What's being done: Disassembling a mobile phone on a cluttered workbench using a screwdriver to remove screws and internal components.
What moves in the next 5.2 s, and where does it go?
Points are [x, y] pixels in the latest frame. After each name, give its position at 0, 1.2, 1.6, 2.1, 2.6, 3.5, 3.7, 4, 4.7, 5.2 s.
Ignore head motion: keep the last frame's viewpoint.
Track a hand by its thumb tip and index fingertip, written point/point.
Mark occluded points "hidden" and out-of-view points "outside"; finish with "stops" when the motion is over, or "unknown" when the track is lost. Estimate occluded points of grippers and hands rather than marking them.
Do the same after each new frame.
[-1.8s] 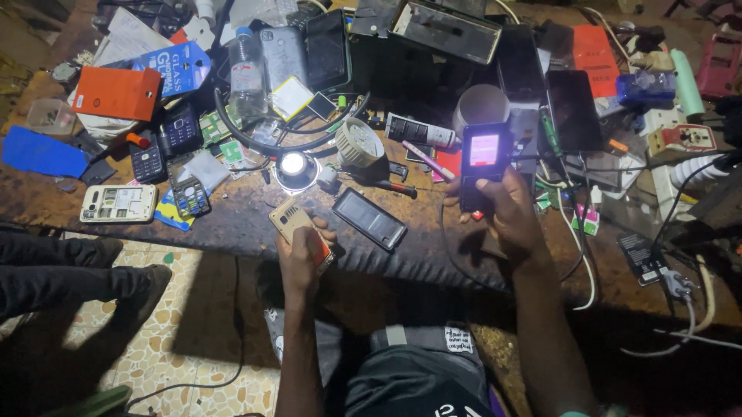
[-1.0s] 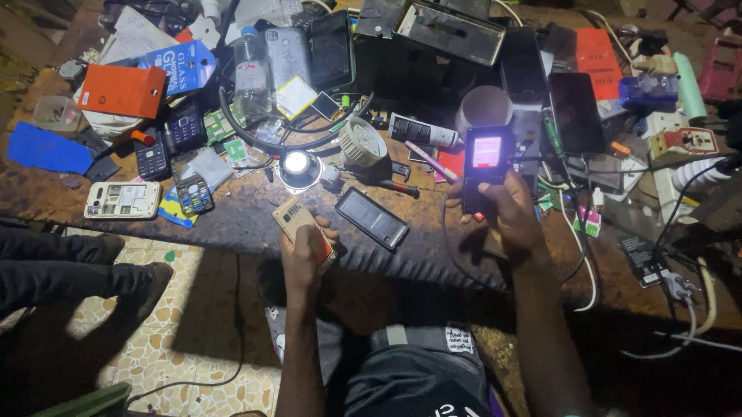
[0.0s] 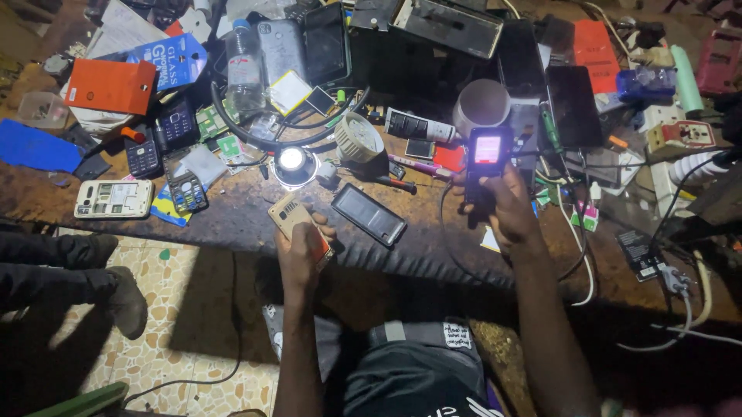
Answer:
gold mobile phone with open back: [298, 226] [305, 231] [305, 232] [309, 236] [404, 248] [403, 238] [394, 232] [358, 228] [313, 237] [314, 234]
dark blue keypad phone: [486, 168] [518, 157] [518, 157] [518, 157] [518, 157] [518, 157] [518, 157] [518, 157] [532, 155] [528, 156]
green screwdriver: [551, 131] [550, 124] [548, 126] [611, 118] [480, 245] [448, 192] [436, 176] [405, 169] stops
orange phone battery: [321, 243] [315, 244] [314, 244] [316, 248] [403, 268] hidden hidden hidden [330, 258] [330, 254]
left hand: [306, 223]/[311, 210] [275, 218]/[314, 212] [274, 217]/[318, 220] [273, 221]/[318, 212] [378, 215]/[430, 224] [419, 229]/[424, 246] [411, 220]/[417, 235] [366, 227]/[372, 217] [322, 233]/[332, 229] [321, 234]/[328, 225]
right hand: [479, 177]/[479, 164] [559, 152]/[563, 141] [549, 146]/[562, 143] [600, 145]/[604, 161] [436, 250]/[433, 241] [417, 214]/[419, 252] [411, 196]/[417, 236] [419, 175]/[437, 180] [516, 159]/[519, 157] [524, 164]/[528, 147]

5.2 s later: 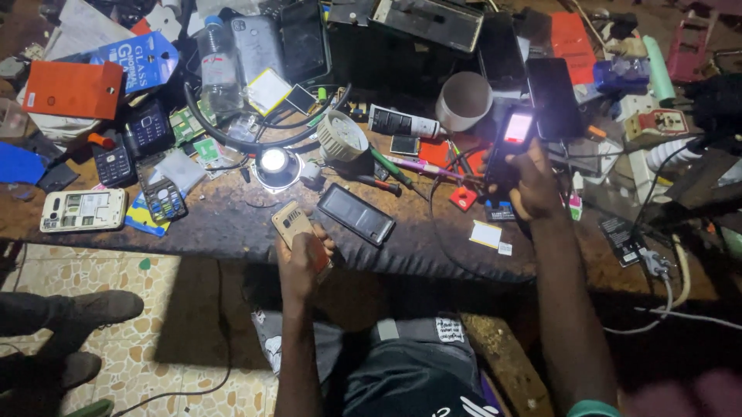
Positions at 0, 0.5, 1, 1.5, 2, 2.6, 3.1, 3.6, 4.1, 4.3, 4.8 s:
gold mobile phone with open back: [300, 235] [299, 236] [300, 237] [302, 234] [303, 236] [303, 238] hidden hidden hidden [480, 287] [279, 228]
dark blue keypad phone: [511, 147] [509, 147] [510, 147] [509, 148] [509, 149] [504, 152] [513, 159] [502, 143] [469, 164] [480, 158] [444, 195]
orange phone battery: [318, 255] [316, 255] [317, 254] [318, 252] [317, 253] [318, 255] hidden hidden hidden hidden [299, 237]
left hand: [307, 235]/[314, 225] [308, 236]/[309, 217] [306, 238]/[309, 218] [307, 241]/[310, 216] [308, 239]/[310, 216] [317, 239]/[320, 219] [450, 340]/[467, 312] [449, 331]/[469, 301] [486, 338]/[511, 296] [472, 329]/[498, 296] [287, 231]/[283, 210]
right hand: [508, 155]/[511, 138] [507, 159]/[510, 140] [506, 157]/[510, 138] [502, 161]/[505, 142] [502, 160]/[503, 145] [498, 167]/[501, 149] [492, 131]/[483, 124] [505, 172]/[495, 156] [461, 174]/[453, 168] [465, 184]/[467, 165] [434, 203]/[436, 191]

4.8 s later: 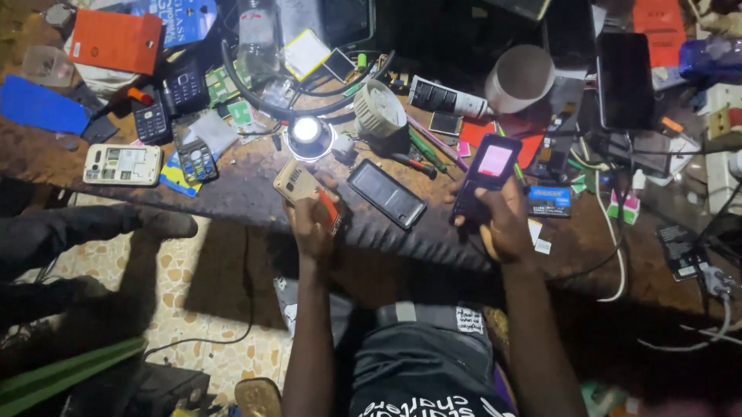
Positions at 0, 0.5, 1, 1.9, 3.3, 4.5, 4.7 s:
gold mobile phone with open back: [308, 197] [307, 196] [315, 196] [327, 191] [319, 193] [317, 190] [320, 183]
dark blue keypad phone: [487, 180] [480, 182] [478, 183] [465, 182] [470, 182] [507, 181] [525, 179]
left hand: [316, 201]/[314, 179] [318, 200]/[322, 183] [321, 197]/[319, 173] [322, 187]/[322, 167] [327, 188]/[315, 170] [323, 190]/[312, 174] [323, 181]/[312, 163]
right hand: [475, 188]/[478, 174] [459, 183]/[467, 177] [461, 184]/[469, 179] [439, 187]/[451, 174] [454, 187]/[459, 174] [483, 192]/[492, 176] [507, 186]/[530, 160]

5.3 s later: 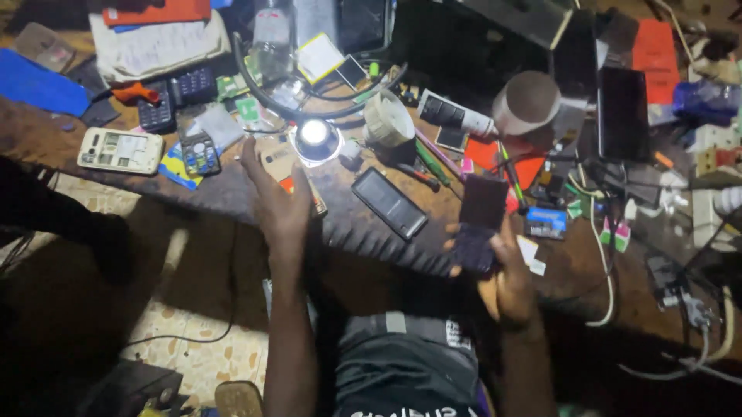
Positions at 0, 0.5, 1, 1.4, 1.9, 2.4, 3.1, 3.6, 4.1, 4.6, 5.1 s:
dark blue keypad phone: [479, 224] [408, 192] [435, 193] [430, 194] [406, 191] [384, 206] [396, 228] [401, 210] [410, 198] [426, 203] [445, 214]
left hand: [295, 166]/[249, 139] [411, 183]/[390, 152] [446, 224]/[437, 186] [463, 217]/[444, 187] [429, 200]/[415, 179] [395, 235]/[382, 183] [414, 283]/[394, 209] [406, 240]/[404, 195] [411, 218]/[423, 202] [429, 215]/[438, 179] [445, 226]/[452, 188]
right hand: [489, 247]/[492, 206] [414, 230]/[433, 172] [453, 254]/[456, 192] [443, 247]/[443, 183] [418, 233]/[413, 171] [392, 232]/[381, 163] [411, 215]/[392, 183] [409, 203]/[402, 178] [415, 195]/[411, 170] [437, 196]/[436, 171] [465, 198]/[462, 174]

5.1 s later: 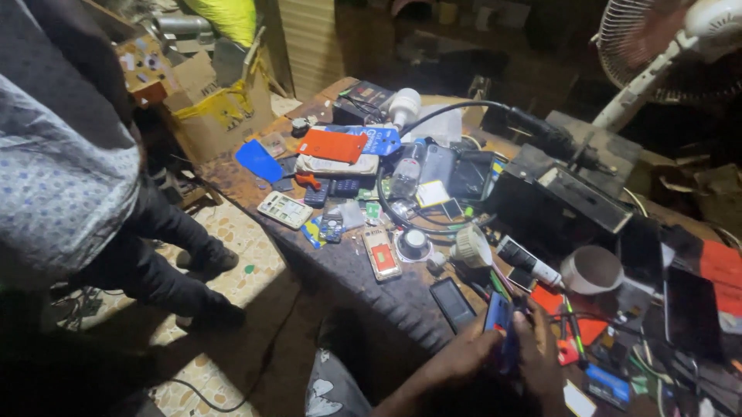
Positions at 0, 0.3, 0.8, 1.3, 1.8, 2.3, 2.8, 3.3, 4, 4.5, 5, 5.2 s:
gold mobile phone with open back: [381, 254] [381, 254] [381, 254] [381, 254] [377, 244] [377, 242] [371, 238] [403, 275] [429, 290] [431, 292] [429, 293] [425, 288]
dark blue keypad phone: [500, 326] [512, 309] [533, 328] [552, 345] [602, 337] [604, 345] stops
green screwdriver: [500, 289] [500, 289] [500, 289] [500, 289] [500, 289] [500, 289] [506, 280] [509, 290] [459, 300] [464, 249] [445, 291] [438, 308]
orange phone battery: [384, 257] [384, 257] [384, 257] [384, 257] [380, 252] [376, 250] [372, 246] [400, 288] [421, 303] stops
left hand: [499, 327]/[510, 302] [501, 307]/[513, 293] [518, 312]/[540, 314] [498, 308]/[489, 278] [400, 255]/[366, 224] [392, 256]/[363, 236] [384, 248]/[358, 232] [415, 280]/[407, 259] [443, 311]/[436, 281] [444, 311]/[440, 283] [443, 301]/[428, 275] [421, 278]/[428, 271]
right hand: [520, 315]/[520, 297] [505, 328]/[514, 300] [525, 344]/[540, 317] [564, 348]/[559, 333] [587, 349]/[619, 324] [529, 309]/[538, 293] [509, 301]/[523, 290] [490, 283]/[475, 288] [446, 282]/[435, 289] [450, 253]/[443, 274] [472, 277]/[461, 273] [438, 313]/[435, 291]

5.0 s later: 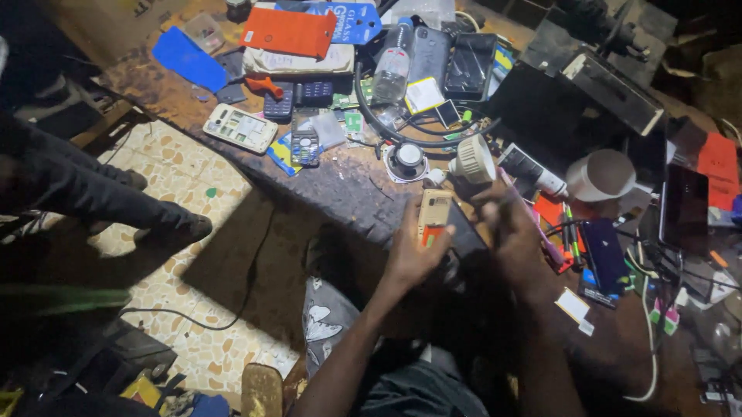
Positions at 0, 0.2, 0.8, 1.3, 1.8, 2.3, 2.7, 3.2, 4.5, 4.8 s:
gold mobile phone with open back: [434, 222] [432, 217] [434, 222] [435, 271] [442, 260] [426, 250] [443, 287] [450, 296] [465, 297] [466, 296]
green screwdriver: [460, 223] [452, 241] [462, 228] [467, 202] [506, 252] [580, 268] [536, 301] [525, 305] [533, 304] [528, 292]
orange phone battery: [432, 237] [433, 236] [436, 248] [456, 227] [462, 212] stops
left hand: [453, 232]/[433, 202] [429, 211]/[432, 199] [415, 207]/[431, 198] [430, 258]/[436, 243] [410, 246]/[437, 230] [415, 239]/[413, 209] [435, 266]/[441, 257] [438, 265]/[455, 268] [456, 272]/[472, 273] [455, 270]/[469, 274]
right hand: [490, 206]/[476, 201] [448, 246]/[444, 222] [452, 239]/[450, 230] [469, 218]/[463, 207] [492, 272]/[496, 238] [534, 262]/[535, 255] [512, 291]/[507, 288] [498, 302]/[495, 291] [513, 308]/[524, 303] [518, 301]/[523, 299]

